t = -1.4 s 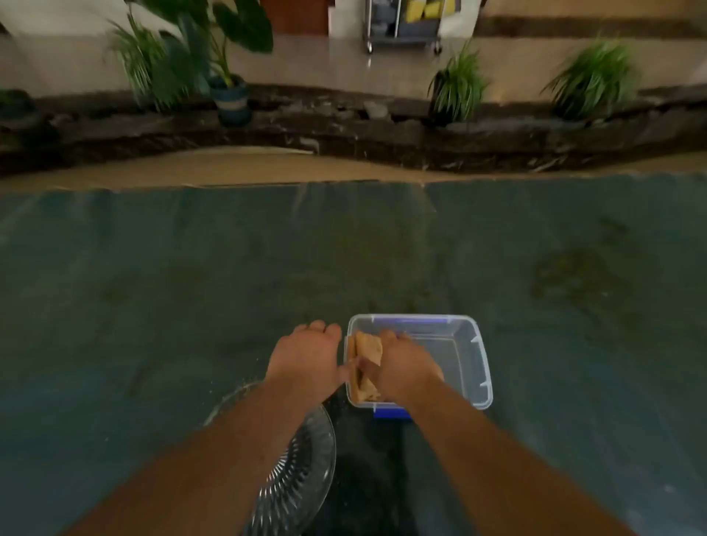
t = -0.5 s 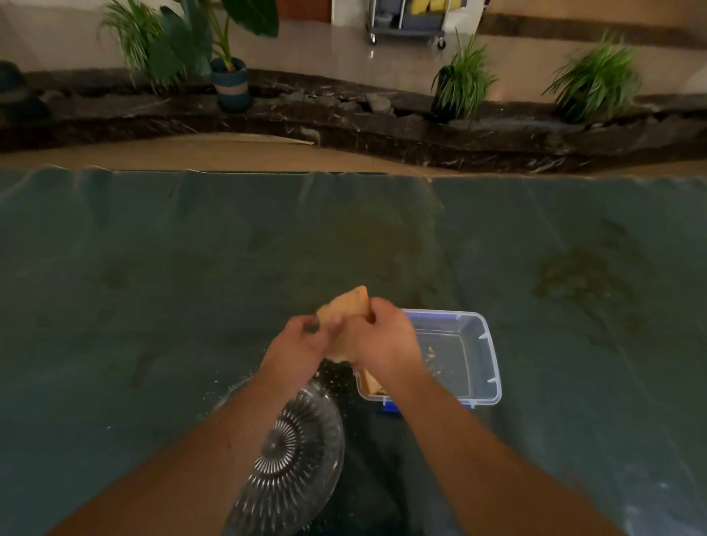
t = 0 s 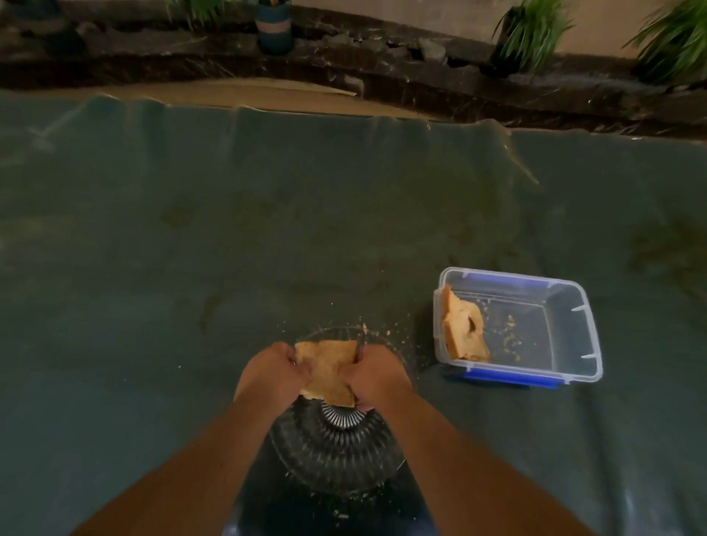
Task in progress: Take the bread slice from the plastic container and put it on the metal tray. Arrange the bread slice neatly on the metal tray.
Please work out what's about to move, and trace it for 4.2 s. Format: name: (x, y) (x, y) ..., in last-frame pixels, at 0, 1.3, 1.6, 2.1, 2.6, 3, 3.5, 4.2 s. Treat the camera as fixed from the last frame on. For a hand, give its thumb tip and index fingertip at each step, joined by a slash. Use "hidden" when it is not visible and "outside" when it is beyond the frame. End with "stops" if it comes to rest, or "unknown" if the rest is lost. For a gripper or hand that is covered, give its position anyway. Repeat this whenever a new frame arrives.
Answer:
bread slice with a hole: (466, 328) (539, 314) (544, 325) (519, 288) (386, 379) (380, 380) stops
bread slice with curved edge: hidden (491, 329) (484, 330) (455, 283) (306, 407) (305, 425) (316, 427) (322, 428)
left hand: (307, 362)/(295, 363) (484, 324)/(464, 294) (471, 323)/(460, 295) (437, 276)/(436, 260) (306, 401)/(306, 371) (295, 413)/(295, 373) (327, 452)/(315, 377) (329, 454)/(329, 370)
right hand: (345, 368)/(348, 373) (542, 309)/(540, 319) (541, 304)/(540, 317) (520, 278)/(517, 289) (390, 359)/(390, 357) (411, 379)/(417, 336) (368, 402)/(365, 347) (386, 403)/(370, 348)

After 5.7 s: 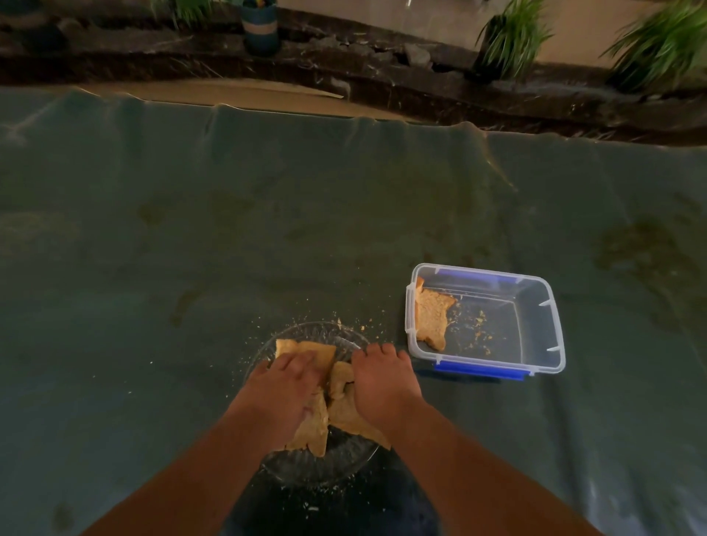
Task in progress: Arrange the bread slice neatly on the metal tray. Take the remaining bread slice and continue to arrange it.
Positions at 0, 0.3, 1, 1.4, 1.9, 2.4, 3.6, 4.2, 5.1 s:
square bread slice: (305, 360) (286, 354) stops
bread slice with a hole: (353, 403) (339, 373) (339, 367) (352, 364) stops
bread slice with curved edge: (307, 423) (289, 416) (300, 419) (304, 430) (304, 430) (304, 430) (304, 430) (304, 430) (285, 458)
bread slice with ragged edge: (432, 316) (432, 316) (432, 316) (433, 313) (434, 309) (438, 306) (360, 420) (354, 420) (347, 448)
left hand: (311, 404)/(322, 356) (294, 395)/(305, 351) (299, 406)/(304, 365) (318, 385)/(313, 363) (411, 311)/(407, 300) (428, 296)/(423, 301) (342, 407)/(332, 376) (302, 402)/(300, 374) (304, 405)/(307, 362)
right hand: (361, 378)/(360, 357) (349, 350)/(344, 327) (346, 384)/(334, 358) (406, 304)/(403, 293) (419, 305)/(415, 321) (430, 307)/(421, 309) (364, 380)/(361, 369) (353, 383)/(355, 360) (335, 393)/(330, 356)

